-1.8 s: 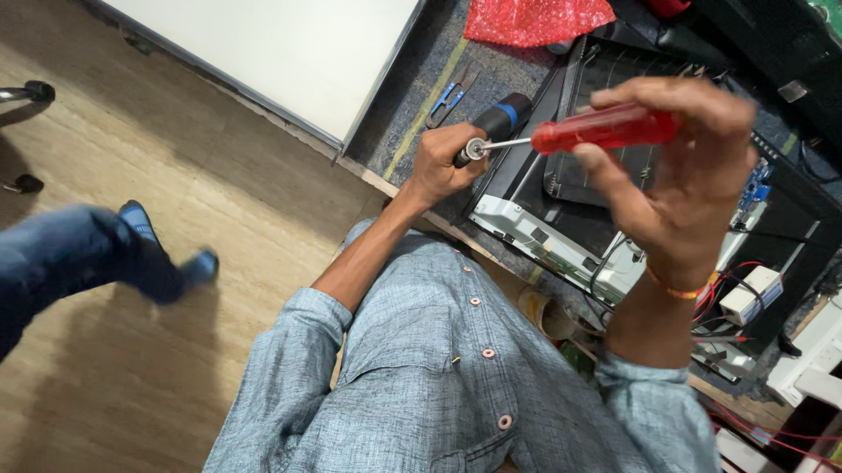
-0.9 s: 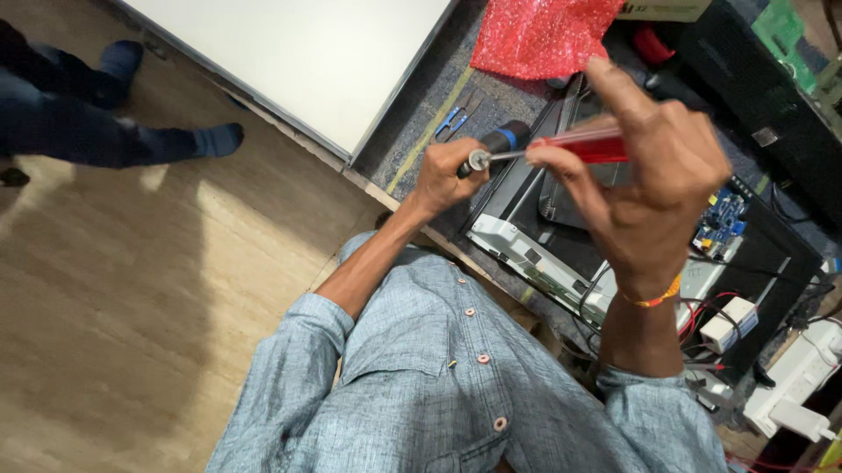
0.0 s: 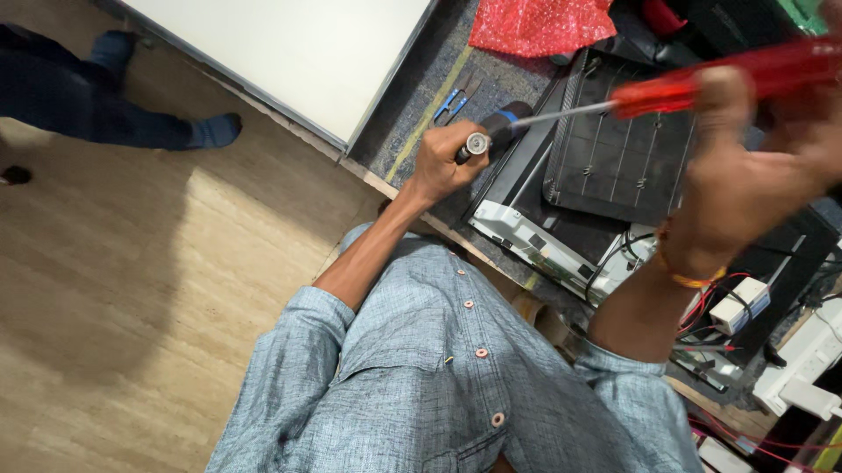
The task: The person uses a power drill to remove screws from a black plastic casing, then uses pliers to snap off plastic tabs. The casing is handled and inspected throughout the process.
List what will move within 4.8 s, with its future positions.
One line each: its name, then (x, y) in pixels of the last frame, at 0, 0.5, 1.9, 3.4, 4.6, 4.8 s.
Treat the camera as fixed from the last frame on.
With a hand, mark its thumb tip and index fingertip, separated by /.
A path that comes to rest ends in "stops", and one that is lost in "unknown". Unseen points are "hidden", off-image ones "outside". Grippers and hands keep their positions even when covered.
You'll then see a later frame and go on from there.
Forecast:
red-handled screwdriver: (678, 92) (631, 125) (536, 117) stops
blue and black cordless drill: (492, 131) (498, 129) (577, 271) (703, 313) (673, 285) (686, 286)
black plastic casing: (629, 147) (629, 147) (629, 147) (697, 171) (715, 169) (718, 167)
left hand: (489, 150)/(479, 144) (494, 157)/(484, 152) (622, 209)/(614, 211) (692, 102)/(651, 134) (697, 115)/(653, 145) (696, 118)/(651, 143)
right hand: (713, 101)/(759, 70) (662, 111)/(698, 108) (583, 295)/(614, 253) (664, 321)/(706, 308) (664, 287)/(709, 271) (674, 289)/(725, 274)

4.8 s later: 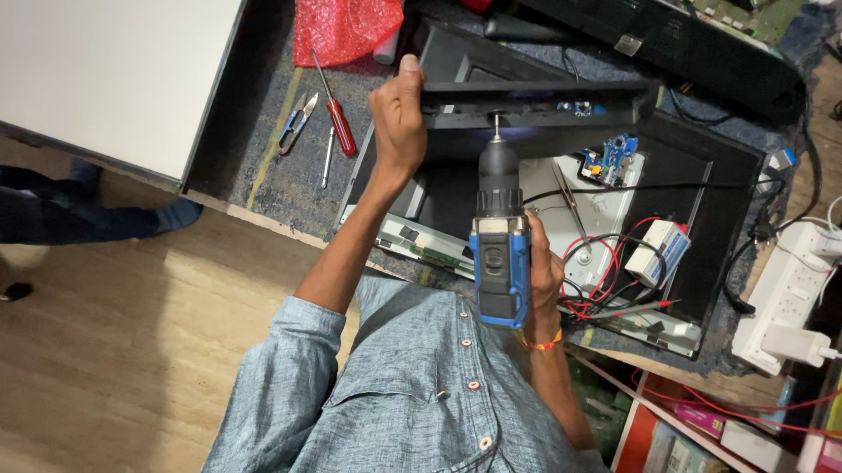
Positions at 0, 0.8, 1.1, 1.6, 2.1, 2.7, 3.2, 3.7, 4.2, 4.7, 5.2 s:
blue and black cordless drill: (500, 236) (497, 238) (504, 235) (507, 232) (518, 230) stops
right hand: (495, 243)/(527, 213) (495, 243)/(520, 217) (495, 244)/(524, 215) (496, 240)/(516, 217) (509, 243)/(519, 225) (511, 241)/(528, 217) (513, 241)/(547, 209) (512, 241)/(539, 210) (511, 240)/(536, 212) (511, 241)/(538, 211) (510, 241)/(544, 208)

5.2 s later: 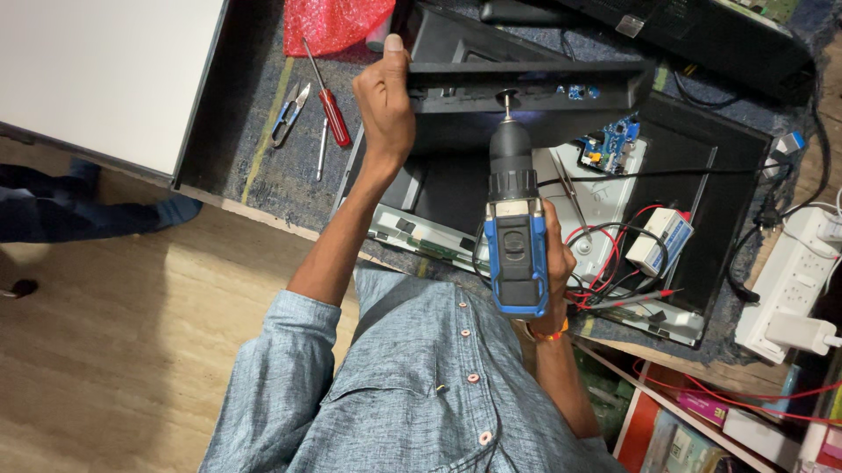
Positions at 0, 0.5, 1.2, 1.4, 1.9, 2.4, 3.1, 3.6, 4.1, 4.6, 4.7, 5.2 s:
blue and black cordless drill: (514, 218) (514, 217) (510, 218) (518, 216) (500, 223) (505, 222) (513, 217) (522, 210) (525, 196) (538, 196) (540, 194) (557, 218)
black plastic casing: (525, 101) (526, 101) (526, 100) (528, 100) (528, 99) (526, 97) (524, 98) (523, 92) (518, 88) (518, 89) (518, 85) (523, 101)
left hand: (390, 43)/(398, 91) (390, 43)/(398, 98) (392, 45)/(399, 94) (392, 45)/(400, 96) (391, 40)/(396, 87) (389, 42)/(395, 95) (389, 40)/(396, 90) (389, 36)/(393, 87) (389, 19)/(392, 66) (390, 11)/(387, 61) (389, 7)/(387, 60) (385, 36)/(398, 76)
right hand: (507, 233)/(541, 198) (506, 234)/(529, 205) (500, 229)/(509, 215) (493, 238)/(527, 207) (494, 236)/(511, 209) (496, 237)/(507, 219) (504, 229)/(512, 215) (509, 222)/(529, 205) (510, 216)/(529, 199) (511, 221)/(555, 186) (512, 222)/(559, 186) (524, 237)/(561, 212)

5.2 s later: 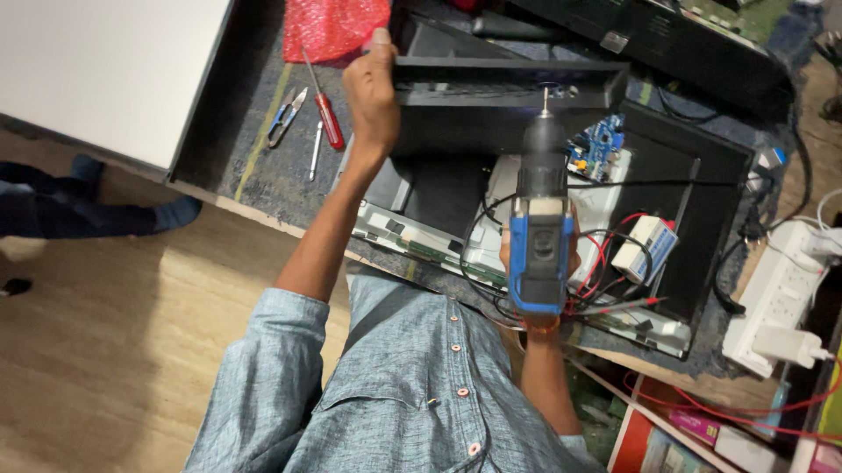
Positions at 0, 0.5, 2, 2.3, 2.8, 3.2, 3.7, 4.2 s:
blue and black cordless drill: (541, 218) (445, 235) (451, 224) stops
left hand: (375, 36)/(388, 76) (377, 53)/(393, 94) (380, 51)/(390, 95) stops
right hand: (509, 236)/(545, 212) (448, 242)/(471, 210) (446, 236)/(460, 221) (447, 238)/(466, 217) (447, 238)/(465, 214) (450, 234)/(461, 220) stops

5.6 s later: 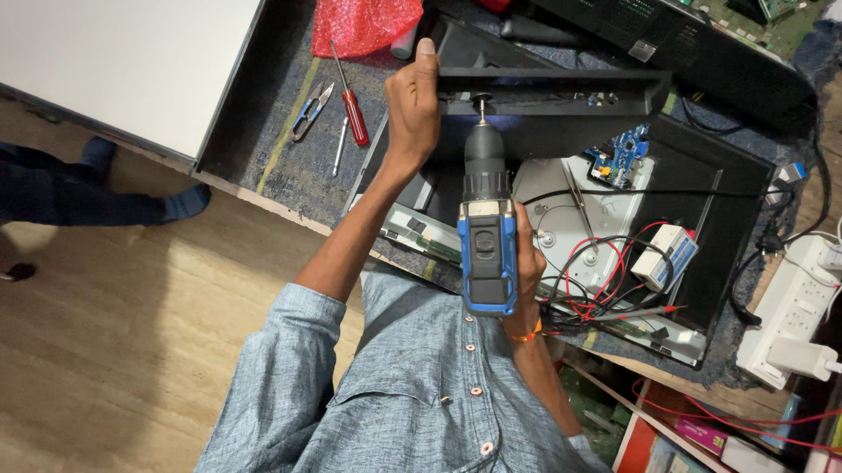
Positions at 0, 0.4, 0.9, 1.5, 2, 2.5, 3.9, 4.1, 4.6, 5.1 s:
blue and black cordless drill: (487, 219) (601, 264) (637, 291) (543, 227) (507, 139) (506, 134) (508, 147) stops
black plastic casing: (547, 109) (546, 118) (546, 145) (450, 75) (434, 106) (358, 79) (391, 202) (387, 207) (370, 203) (362, 203)
left hand: (424, 46)/(424, 97) (426, 63)/(425, 97) (423, 107)/(425, 141) (287, 92)/(329, 123) (289, 136)/(324, 144) (176, 110)/(235, 130) (247, 104)/(275, 151) (254, 106)/(276, 154) (236, 113)/(256, 159) (234, 121)/(254, 164)
right hand: (477, 236)/(495, 214) (564, 268)/(586, 251) (590, 287)/(602, 267) (537, 255)/(574, 205) (515, 161)/(528, 103) (516, 171)/(532, 119) (439, 256)/(511, 235) (438, 257)/(482, 244) (422, 244)/(462, 231) (413, 240)/(451, 225)

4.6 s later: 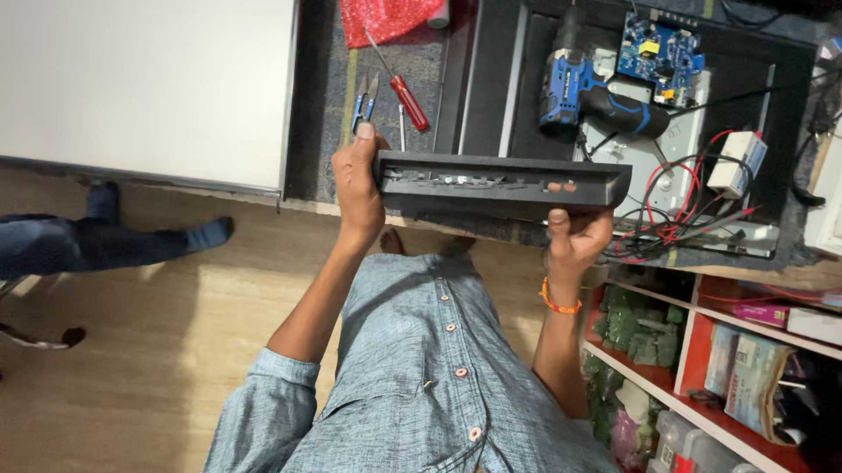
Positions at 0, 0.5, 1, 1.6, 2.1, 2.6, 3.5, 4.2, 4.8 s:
black plastic casing: (503, 184) (491, 186) (484, 205) (579, 266) (630, 302) (647, 266) (586, 277) (558, 283) (482, 305)
left hand: (362, 129)/(381, 170) (355, 138)/(374, 175) (354, 174)/(369, 201) (474, 288)/(467, 290) (516, 327)/(512, 326) (507, 300)/(538, 289) (435, 272)/(469, 259) (425, 292)/(451, 275) (404, 309)/(402, 286)
right hand: (555, 210)/(581, 188) (543, 208)/(567, 185) (539, 216)/(562, 195) (647, 263)/(674, 248) (725, 316)/(722, 299) (709, 255)/(720, 218) (648, 287)/(662, 277) (624, 291)/(624, 268) (557, 333)/(567, 321)

